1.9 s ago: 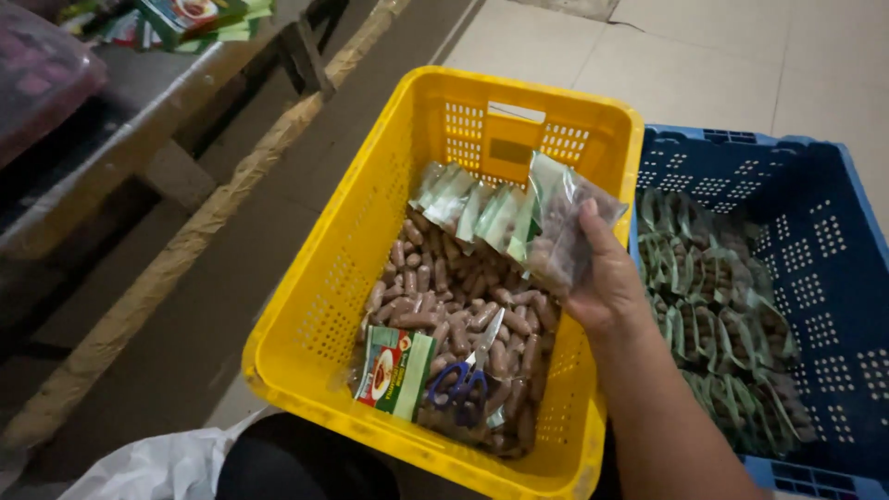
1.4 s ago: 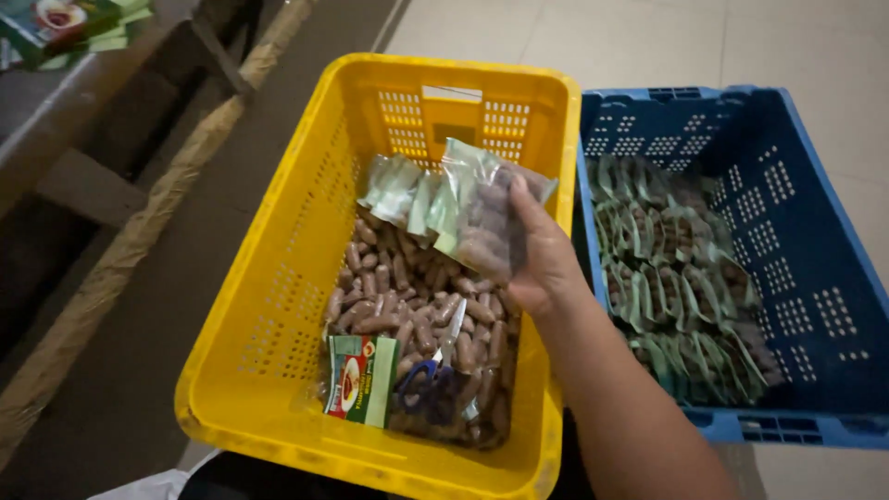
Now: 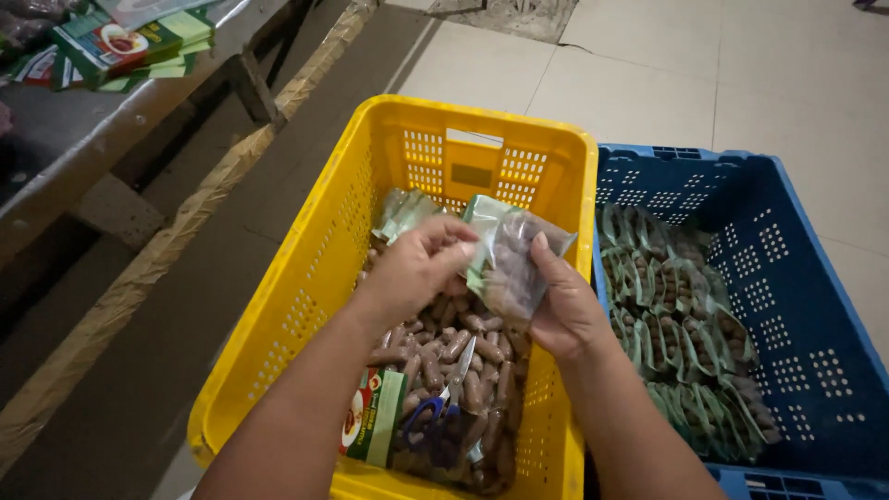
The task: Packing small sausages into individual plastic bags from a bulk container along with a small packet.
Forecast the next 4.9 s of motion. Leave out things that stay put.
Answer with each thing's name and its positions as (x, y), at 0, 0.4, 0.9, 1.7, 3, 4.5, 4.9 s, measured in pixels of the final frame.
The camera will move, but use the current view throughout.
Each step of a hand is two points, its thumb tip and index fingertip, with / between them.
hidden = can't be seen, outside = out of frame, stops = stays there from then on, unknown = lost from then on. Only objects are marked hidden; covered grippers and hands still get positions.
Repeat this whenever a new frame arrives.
clear plastic bag full of sausages: (514, 258) (510, 265) (517, 251) (514, 219) (503, 254) hidden hidden
plastic bag with green and red print: (372, 415) (372, 415) (372, 415) (372, 415) (372, 415) (504, 240) (498, 278)
left hand: (470, 252)/(469, 240) (462, 287)/(461, 288) (491, 288)/(472, 282) (525, 201)/(516, 193) (369, 385)/(368, 363) (523, 277)/(500, 248) (518, 258)/(514, 256)
right hand: (535, 233)/(509, 236) (530, 236)/(508, 239) (552, 221)/(518, 224) (633, 206)/(609, 205) (540, 229)/(529, 216) (505, 239)/(505, 254) (529, 219)/(507, 262)

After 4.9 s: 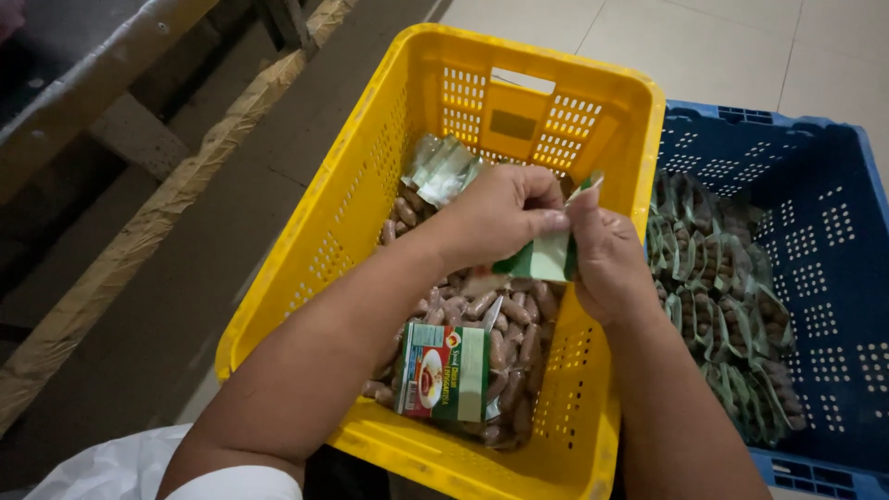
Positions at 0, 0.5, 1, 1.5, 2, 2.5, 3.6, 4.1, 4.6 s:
plastic bag with green and red print: (545, 244) (535, 205) (542, 241) (536, 246) (540, 274) (532, 227) (574, 179) (555, 194) (558, 210)
left hand: (566, 223)/(561, 221) (529, 165)/(522, 173) (421, 245)/(409, 234) (438, 213)/(445, 195) (520, 261)/(519, 257) (505, 234)/(496, 232) (441, 260)/(429, 246) (444, 196)/(434, 180) (534, 226)/(519, 217)
right hand: (586, 180)/(553, 227) (583, 188)/(572, 200) (572, 209)/(559, 192) (559, 211)/(552, 198) (539, 218)/(529, 212) (623, 181)/(628, 164) (599, 198)/(590, 177) (610, 174)/(567, 167) (588, 203)/(553, 184)

